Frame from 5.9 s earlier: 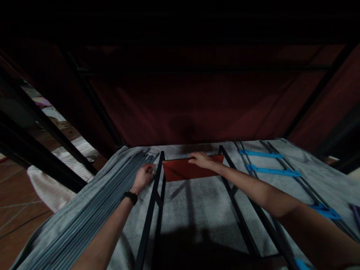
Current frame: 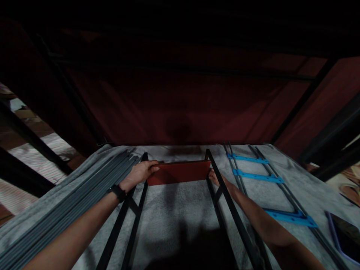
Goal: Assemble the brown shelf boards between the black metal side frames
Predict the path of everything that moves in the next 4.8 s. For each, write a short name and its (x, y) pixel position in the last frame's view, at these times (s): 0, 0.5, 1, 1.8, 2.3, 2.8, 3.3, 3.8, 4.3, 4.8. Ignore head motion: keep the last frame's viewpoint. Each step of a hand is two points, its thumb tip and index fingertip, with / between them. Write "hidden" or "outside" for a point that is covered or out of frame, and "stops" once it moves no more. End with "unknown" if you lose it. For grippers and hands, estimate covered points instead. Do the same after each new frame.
brown shelf board: (178, 173) (178, 172) (177, 174) (174, 176) (171, 177) (170, 178) (171, 179) (173, 176) (176, 174) (177, 172)
black metal side frame: hidden hidden (229, 205) (223, 194) stops
left hand: (158, 167)/(159, 167) (158, 167)/(159, 167) (157, 165)/(159, 160) (135, 183)/(134, 183) (132, 175)/(133, 177) (133, 172)/(136, 173) (134, 169)/(139, 171) (135, 169)/(139, 172) (136, 169)/(139, 171) (138, 170)/(138, 169)

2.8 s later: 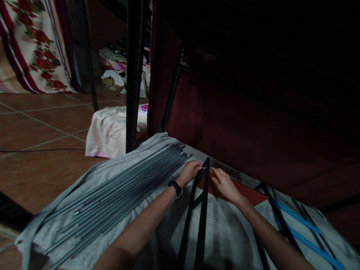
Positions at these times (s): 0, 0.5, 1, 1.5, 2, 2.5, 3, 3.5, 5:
left hand: (201, 168)/(203, 170) (204, 167)/(206, 169) (206, 167)/(206, 170) (206, 167)/(206, 169) (209, 169)/(205, 168) (208, 168)/(206, 168) (208, 168)/(205, 168) (208, 168)/(206, 168) (211, 166)/(205, 169)

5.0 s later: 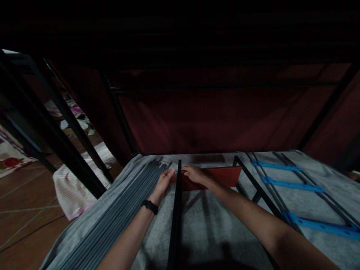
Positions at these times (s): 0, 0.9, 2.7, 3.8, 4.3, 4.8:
right hand: (185, 174)/(179, 173) (186, 174)/(180, 172) (185, 174)/(180, 173) (187, 172)/(181, 166) (223, 157)/(220, 159) unknown

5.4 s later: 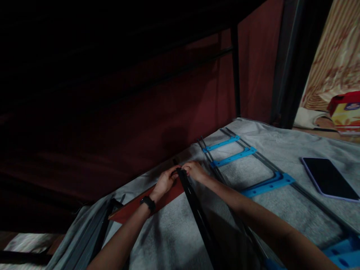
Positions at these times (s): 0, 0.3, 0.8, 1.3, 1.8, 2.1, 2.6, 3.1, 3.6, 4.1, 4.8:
black metal side frame: (198, 215) (196, 214) (197, 211) (193, 209) (194, 207) (194, 207) (192, 208) (193, 208) (192, 207) (190, 207) (189, 210)
left hand: (178, 176)/(182, 168) (178, 175)/(179, 165) (177, 176)/(177, 174) (176, 177)/(179, 174) (176, 176)/(178, 174) (176, 177)/(178, 173) (175, 178)/(178, 175) (176, 178)/(178, 167) stops
right hand: (186, 169)/(180, 171) (184, 168)/(180, 171) (182, 169)/(180, 171) (181, 169)/(181, 170) (182, 169)/(181, 172) (181, 169)/(183, 173) (179, 170)/(181, 173) (177, 167)/(180, 175) (178, 171)/(180, 174) (177, 170)/(180, 174) (176, 168)/(181, 175)

